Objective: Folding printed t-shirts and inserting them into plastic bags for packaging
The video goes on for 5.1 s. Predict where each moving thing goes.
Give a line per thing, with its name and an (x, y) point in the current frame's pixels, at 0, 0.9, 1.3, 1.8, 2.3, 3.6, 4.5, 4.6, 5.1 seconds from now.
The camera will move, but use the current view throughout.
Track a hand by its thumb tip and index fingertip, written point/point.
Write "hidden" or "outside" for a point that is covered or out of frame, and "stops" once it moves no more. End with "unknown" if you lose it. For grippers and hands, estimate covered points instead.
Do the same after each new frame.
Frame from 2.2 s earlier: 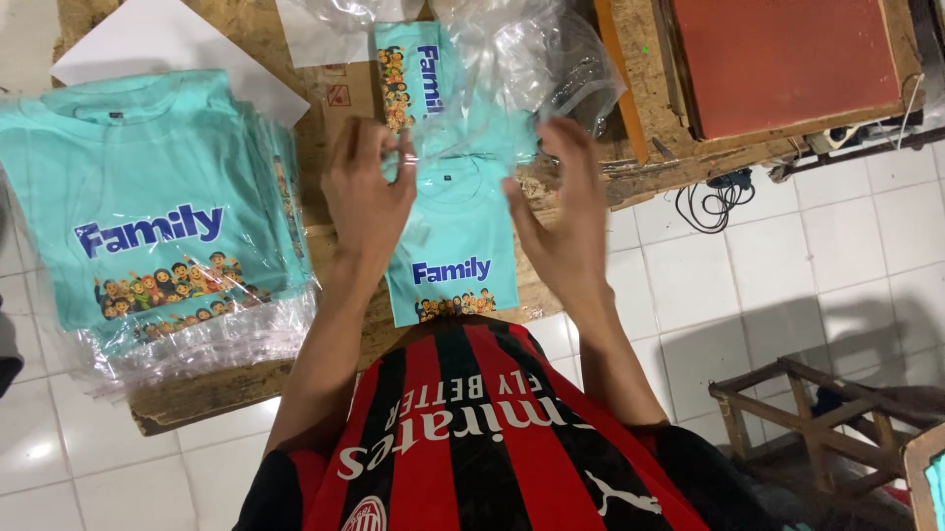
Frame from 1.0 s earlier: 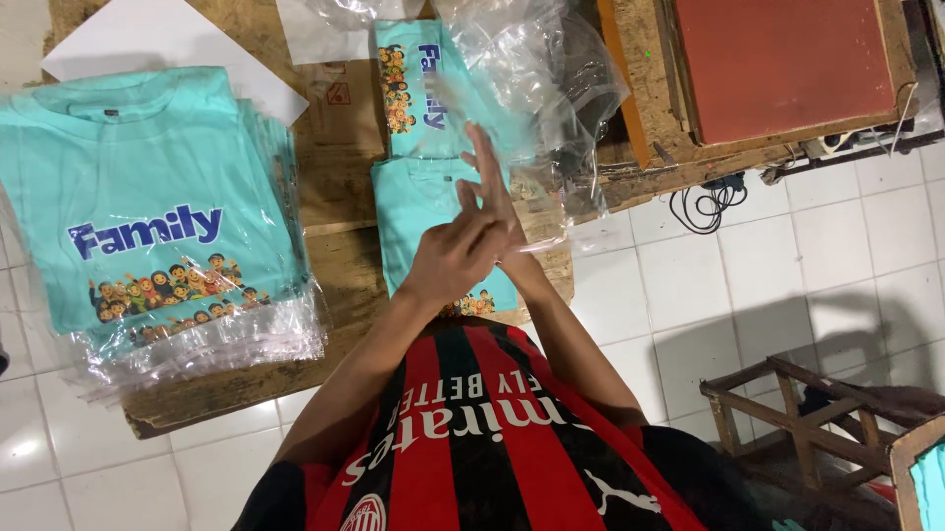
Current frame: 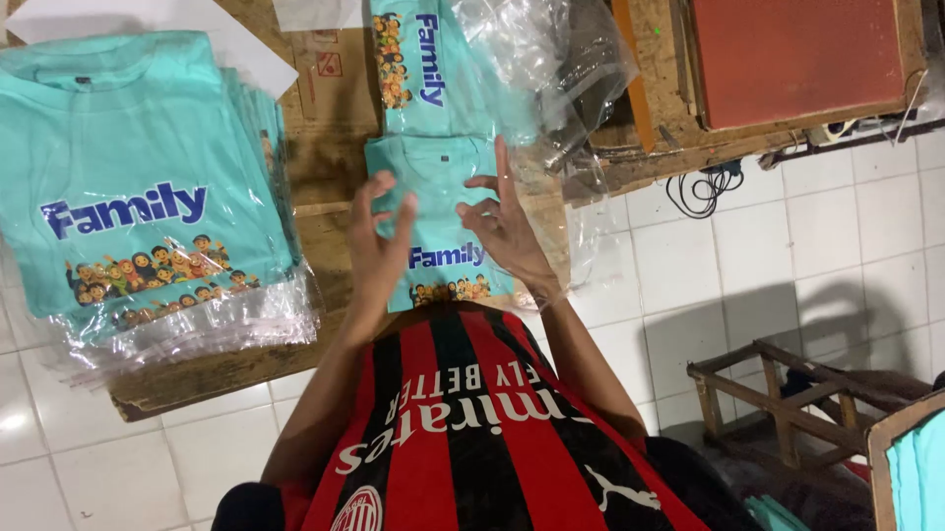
clear plastic bag: (539, 229) (437, 218) (434, 218) (421, 214) (419, 174) (390, 173) (449, 118) stops
left hand: (413, 201)/(388, 176) (402, 195)/(394, 213) (394, 199)/(395, 207) (411, 207)/(436, 199) (400, 213)/(412, 218) (315, 141)/(323, 124) (404, 264)/(367, 257) (412, 267)/(374, 260) (400, 284)/(383, 280)
right hand: (461, 207)/(502, 142) (442, 223)/(452, 193) (445, 214)/(436, 195) (442, 205)/(415, 191) (463, 188)/(472, 148) (434, 279)/(413, 258) (481, 243)/(488, 237) (485, 248)/(491, 238) (504, 256)/(516, 243)

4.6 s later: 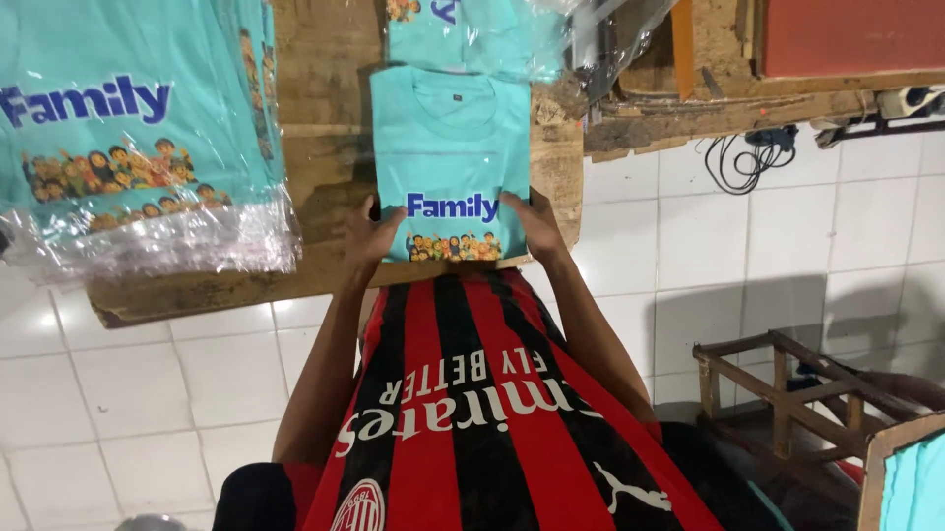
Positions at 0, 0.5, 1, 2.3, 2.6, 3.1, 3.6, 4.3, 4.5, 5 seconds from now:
folded turquoise Family t-shirt: (450, 167) (447, 153) (449, 158) (434, 155) (453, 160) (481, 169) (533, 203) (489, 180) (488, 179) (445, 150)
clear plastic bag: (472, 35) (472, 35) (472, 35) (472, 35) (472, 35) (452, 42) (452, 36) (466, 68) (466, 76) (429, 90)
left hand: (410, 205)/(372, 194) (395, 222)/(377, 216) (398, 229)/(389, 228) (444, 244)/(418, 189) (416, 187)/(420, 156) (422, 88)/(421, 81) (446, 82)/(439, 86) (452, 116)/(458, 110) (463, 145)/(470, 142) (486, 195)/(484, 177)
right hand: (491, 192)/(500, 182) (513, 205)/(528, 191) (513, 213)/(519, 213) (390, 195)/(470, 171) (440, 196)/(474, 174) (505, 218)/(511, 183) (548, 265)/(546, 229) (515, 244)/(510, 202) (515, 238)/(509, 196) (476, 200)/(479, 168)

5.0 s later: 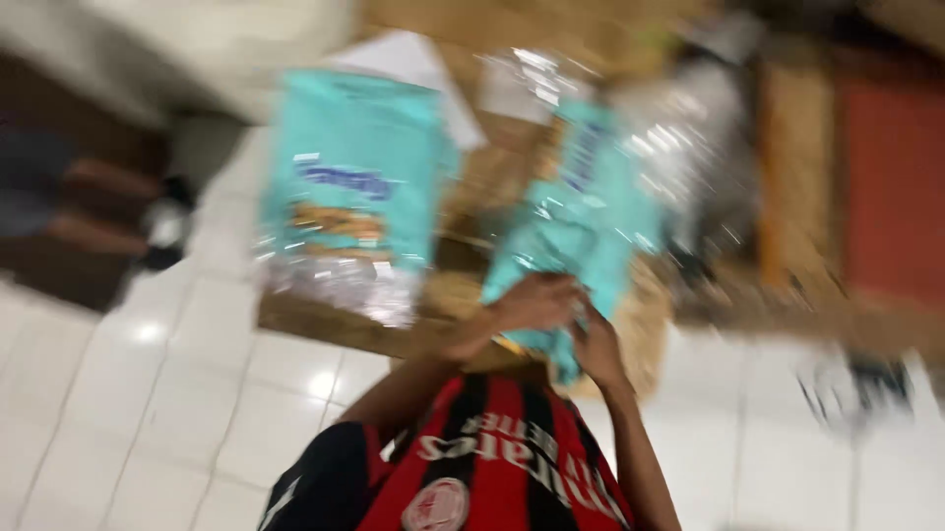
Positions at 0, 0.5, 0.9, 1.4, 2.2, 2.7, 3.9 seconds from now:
folded turquoise Family t-shirt: (554, 273) (551, 281) (555, 271) (540, 235) (539, 247) (549, 242) (514, 254)
clear plastic bag: (554, 229) (546, 219) (542, 214) (536, 203) (541, 238) (548, 247) (514, 265)
left hand: (582, 310)/(585, 296) (526, 251)/(492, 240) (550, 254)/(503, 226) (563, 246)/(505, 226) (564, 289)/(511, 264) (559, 296)/(521, 273) (528, 307)/(503, 306)
right hand: (567, 318)/(577, 294) (564, 317)/(576, 282) (563, 304)/(577, 272) (549, 287)/(555, 257) (554, 281)/(573, 267) (531, 272)/(574, 238) (486, 234)/(492, 207)

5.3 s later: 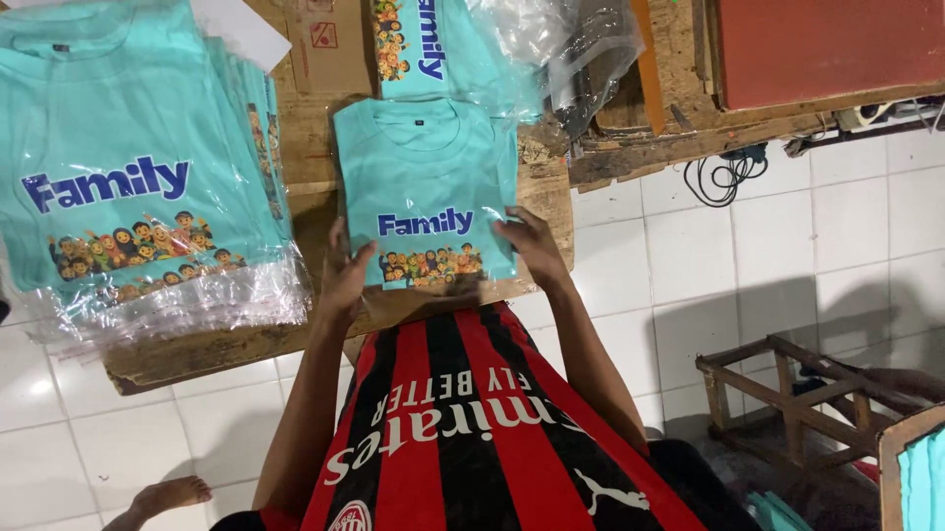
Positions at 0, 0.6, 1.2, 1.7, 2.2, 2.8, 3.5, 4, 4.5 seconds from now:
folded turquoise Family t-shirt: (419, 195) (415, 141) (406, 38) (385, 161) (415, 149) (445, 172) (431, 168) (440, 169) (446, 168)
clear plastic bag: (419, 207) (415, 142) (406, 45) (381, 169) (409, 156) (441, 182) (426, 175) (434, 176) (440, 175)
left hand: (379, 240)/(351, 220) (265, 46)/(319, 57) (237, 40)/(302, 30) (368, 294)/(385, 286) (369, 181)/(362, 153) (430, 249)/(420, 244) (455, 250)/(446, 246) (429, 230)/(425, 219) (409, 210)/(406, 196)
right hand: (493, 222)/(498, 212) (555, 45)/(538, 40) outside (382, 89)/(396, 102) (504, 160)/(514, 169) (506, 258)/(501, 253) (454, 156)/(493, 146) (456, 164)/(494, 158) (420, 243)/(451, 212)

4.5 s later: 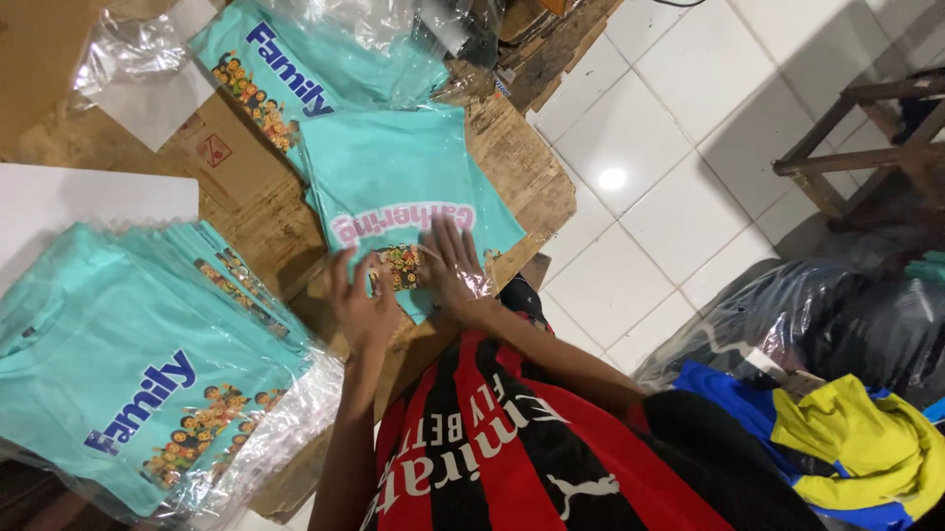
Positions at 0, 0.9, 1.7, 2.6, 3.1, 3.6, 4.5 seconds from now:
folded turquoise Family t-shirt: (393, 199) (400, 222) (160, 487) (51, 528) (109, 448) (70, 515) (142, 394)
clear plastic bag: (393, 208) (405, 228) (176, 494) outside (129, 455) (89, 523) (158, 405)
left hand: (384, 263)/(374, 253) (350, 289)/(326, 261) (263, 448)/(257, 402) (304, 523)/(341, 500) (156, 515)/(108, 521) outside (82, 416)/outside
right hand: (421, 272)/(426, 230) (489, 228)/(499, 187) outside outside (144, 278)/(159, 273) (82, 415)/(28, 368) (73, 366)/(44, 321)

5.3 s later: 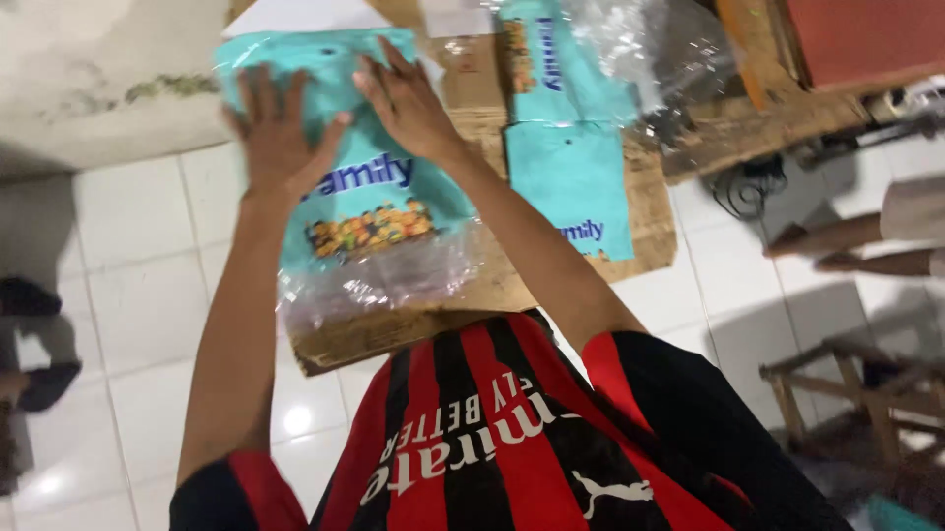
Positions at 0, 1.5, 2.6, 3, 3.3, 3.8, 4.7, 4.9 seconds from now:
folded turquoise Family t-shirt: (570, 192) (556, 208) stops
clear plastic bag: outside outside outside outside outside (610, 80) (583, 118) (569, 104)
left hand: (343, 114)/(298, 67) (523, 243)/(500, 237) (528, 249)/(510, 238) (638, 135)/(593, 95) (632, 62)/(642, 42) (634, 22)/(603, 60) (526, 65)/(512, 51) (496, 62)/(477, 33)
right hand: (364, 88)/(364, 60) (606, 170)/(615, 150) outside outside outside (635, 141)/(643, 104) (688, 122)/(648, 138) (687, 93)/(651, 108)

